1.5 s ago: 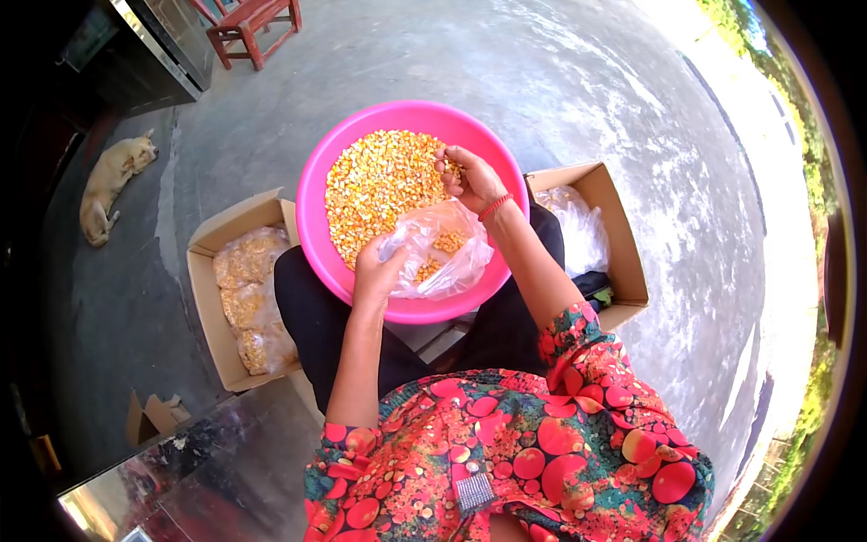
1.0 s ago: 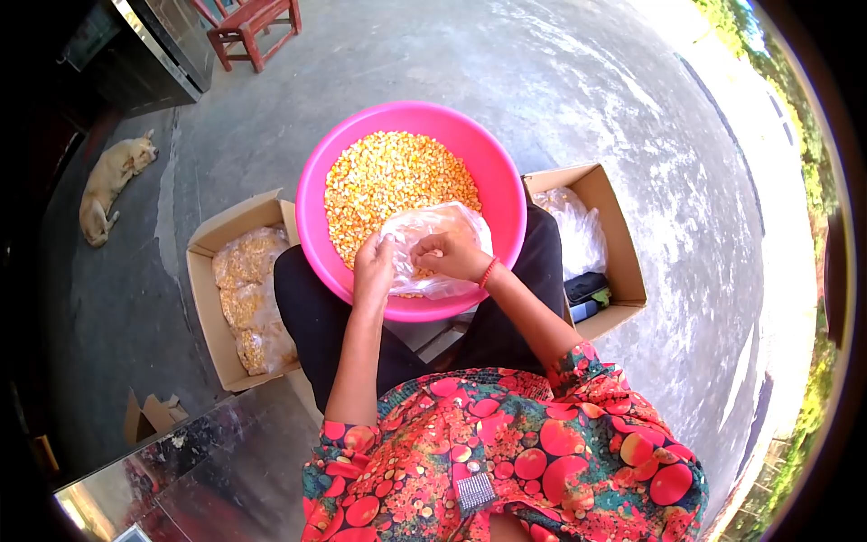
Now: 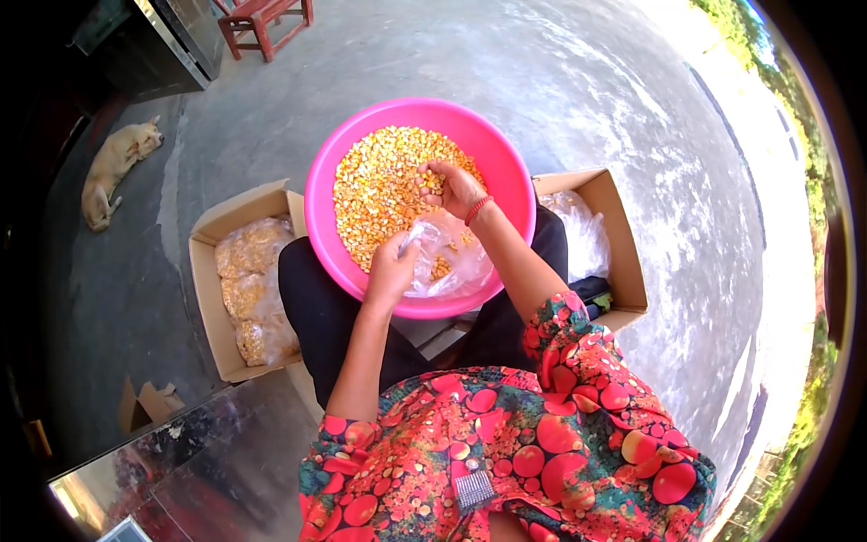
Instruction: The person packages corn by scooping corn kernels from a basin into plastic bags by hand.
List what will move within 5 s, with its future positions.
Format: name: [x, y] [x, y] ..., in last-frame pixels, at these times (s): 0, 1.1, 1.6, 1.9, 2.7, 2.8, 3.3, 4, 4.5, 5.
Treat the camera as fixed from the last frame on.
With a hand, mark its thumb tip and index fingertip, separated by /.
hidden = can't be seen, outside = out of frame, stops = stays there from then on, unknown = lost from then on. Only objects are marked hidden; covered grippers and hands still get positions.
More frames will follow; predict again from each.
left hand: [421, 246]/[424, 244] [433, 254]/[435, 247] [427, 253]/[429, 248] [416, 242]/[423, 239] [438, 259]/[437, 246] [440, 258]/[437, 245] [432, 248]/[435, 255] [395, 226]/[407, 224] [433, 253]/[442, 252] [431, 251]/[438, 251]
right hand: [432, 164]/[421, 171] [439, 183]/[445, 183] [420, 176]/[413, 185] [441, 167]/[431, 175] [450, 184]/[451, 187] [440, 187]/[446, 187] [413, 174]/[406, 184] [432, 238]/[424, 243] [455, 181]/[456, 181] [401, 182]/[394, 194]

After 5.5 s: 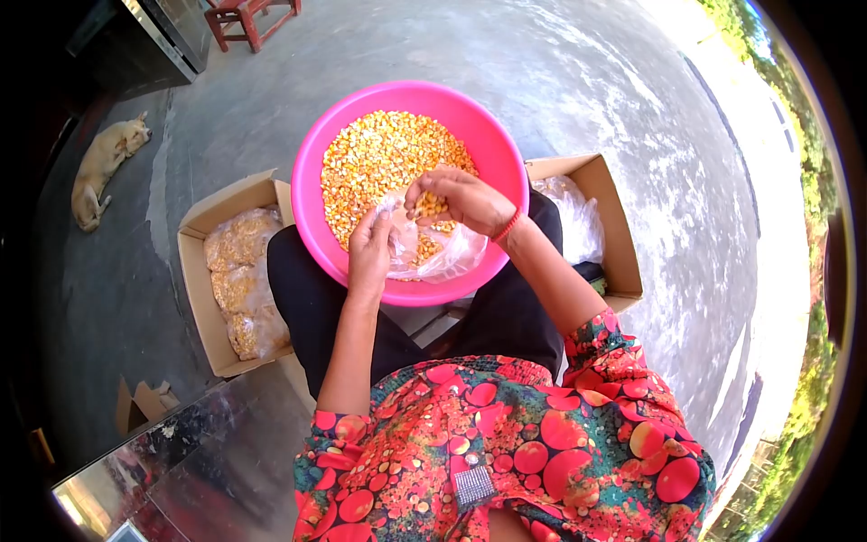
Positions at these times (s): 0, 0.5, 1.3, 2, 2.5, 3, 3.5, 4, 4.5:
left hand: [386, 212]/[399, 210] [416, 232]/[427, 222] [420, 235]/[429, 226] [380, 219]/[381, 199] [431, 257]/[443, 242] [430, 250]/[440, 235] [384, 216]/[392, 205] [414, 240]/[425, 224] [434, 257]/[444, 246]
right hand: [425, 182]/[412, 201] [454, 153]/[444, 159] [399, 149]/[391, 161] [446, 241]/[434, 236] [432, 172]/[434, 172] [389, 170]/[384, 176] [422, 197]/[411, 211] [450, 160]/[441, 173] [380, 186]/[385, 186]

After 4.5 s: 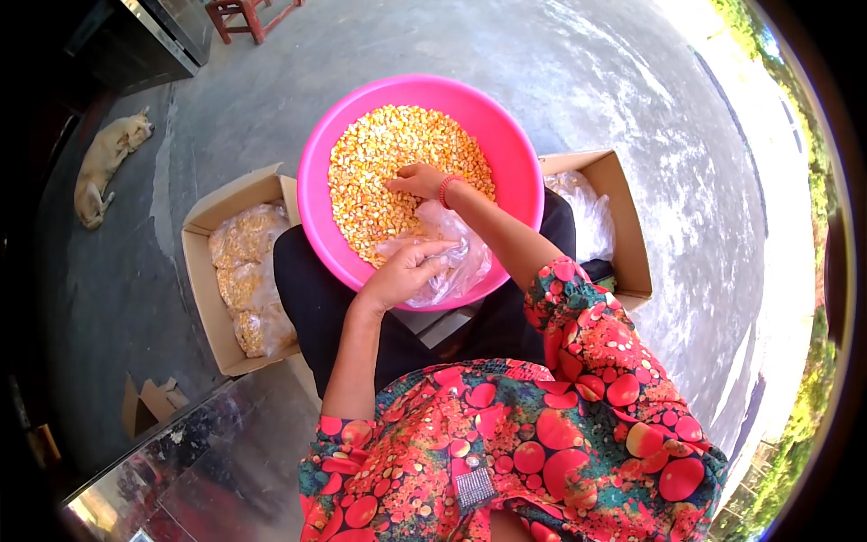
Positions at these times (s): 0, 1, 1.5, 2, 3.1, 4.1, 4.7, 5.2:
clear plastic bag: [447, 253] [439, 234] [450, 248] [447, 249] [451, 247] [438, 239] [443, 231] [441, 244]
left hand: [447, 262]/[457, 249] [389, 222]/[393, 204] [447, 264]/[459, 250] [433, 245]/[444, 232] [438, 256]/[452, 240] [389, 221]/[393, 202] [396, 225]/[399, 208] [403, 224]/[411, 216]
right hand: [390, 184]/[395, 183] [441, 231]/[434, 236] [428, 172]/[432, 170] [403, 153]/[395, 160] [432, 180]/[435, 177] [423, 204]/[414, 217] [451, 224]/[442, 232] [432, 188]/[429, 177]

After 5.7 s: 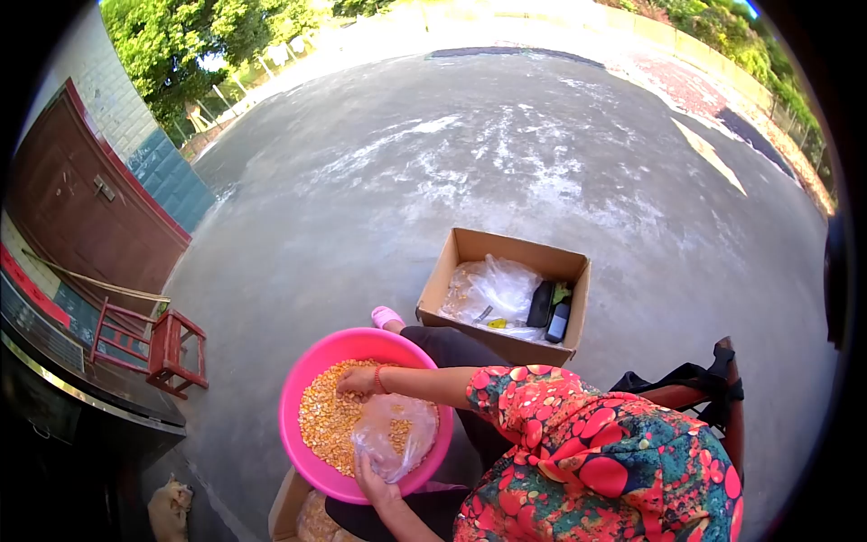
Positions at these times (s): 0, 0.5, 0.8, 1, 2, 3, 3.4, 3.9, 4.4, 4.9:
clear plastic bag: [394, 435] [388, 435] [401, 434] [402, 436] [385, 437] [404, 444] [389, 439] [371, 443] [409, 447] [400, 446]
left hand: [365, 453]/[362, 442] [349, 456]/[351, 445] [377, 452]/[377, 441] [396, 451]/[399, 440] [354, 461]/[352, 445] [388, 451]/[387, 438] [355, 456]/[351, 444] [337, 473]/[324, 458] [391, 466]/[390, 454] [396, 461]/[402, 456]
right hand: [338, 394]/[341, 399] [377, 440]/[375, 443] [347, 398]/[346, 406] [363, 392]/[368, 386] [370, 444]/[369, 448] [342, 427]/[347, 432] [329, 423]/[335, 434] [387, 419]/[364, 415] [371, 435]/[366, 441] [356, 428]/[360, 421]

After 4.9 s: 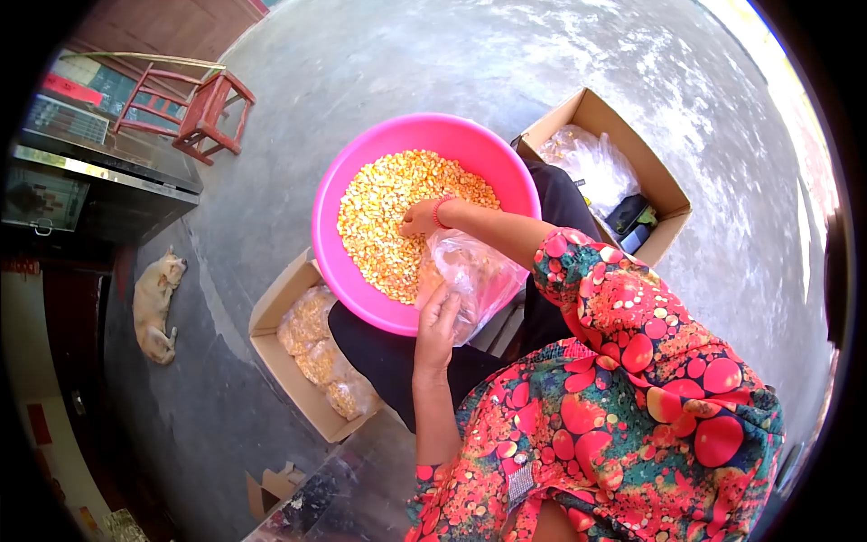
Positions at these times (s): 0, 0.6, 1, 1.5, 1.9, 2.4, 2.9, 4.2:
clear plastic bag: [467, 276] [446, 261] [437, 267] [467, 272] [465, 277] [431, 265] [453, 268] [438, 269]
left hand: [455, 293]/[464, 289] [399, 279]/[402, 258] [389, 287]/[393, 271] [459, 297]/[464, 279] [446, 293]/[451, 275] [378, 282]/[388, 268] [424, 298]/[428, 276] [382, 277]/[389, 270]
right hand: [405, 232]/[410, 226] [387, 189]/[388, 203] [425, 254]/[420, 260] [411, 208]/[418, 203] [389, 215]/[390, 224] [393, 240]/[389, 255] [410, 185]/[410, 193] [389, 241]/[390, 257]

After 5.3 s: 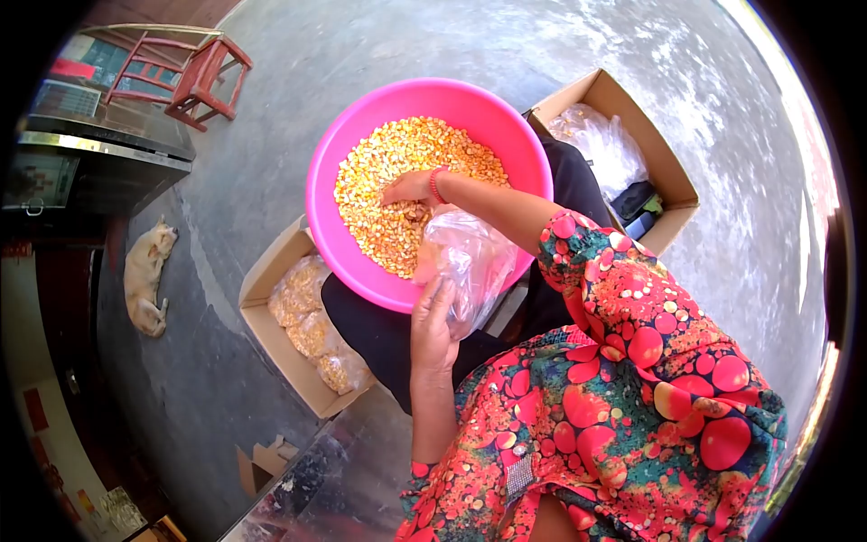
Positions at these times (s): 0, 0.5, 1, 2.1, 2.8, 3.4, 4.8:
clear plastic bag: [466, 264] [436, 244] [423, 235] [464, 268] [432, 258] [463, 266] [442, 263]
left hand: [453, 284]/[458, 269] [377, 258]/[388, 260] [353, 270]/[368, 252] [446, 287]/[462, 273] [355, 264]/[369, 240] [432, 309]/[424, 281] [375, 285]/[383, 267]
right hand: [380, 200]/[385, 205] [373, 184]/[381, 202] [467, 212]/[419, 190] [387, 205]/[392, 209] [399, 247]/[410, 256] [423, 167]/[429, 164] [418, 179]/[415, 190]

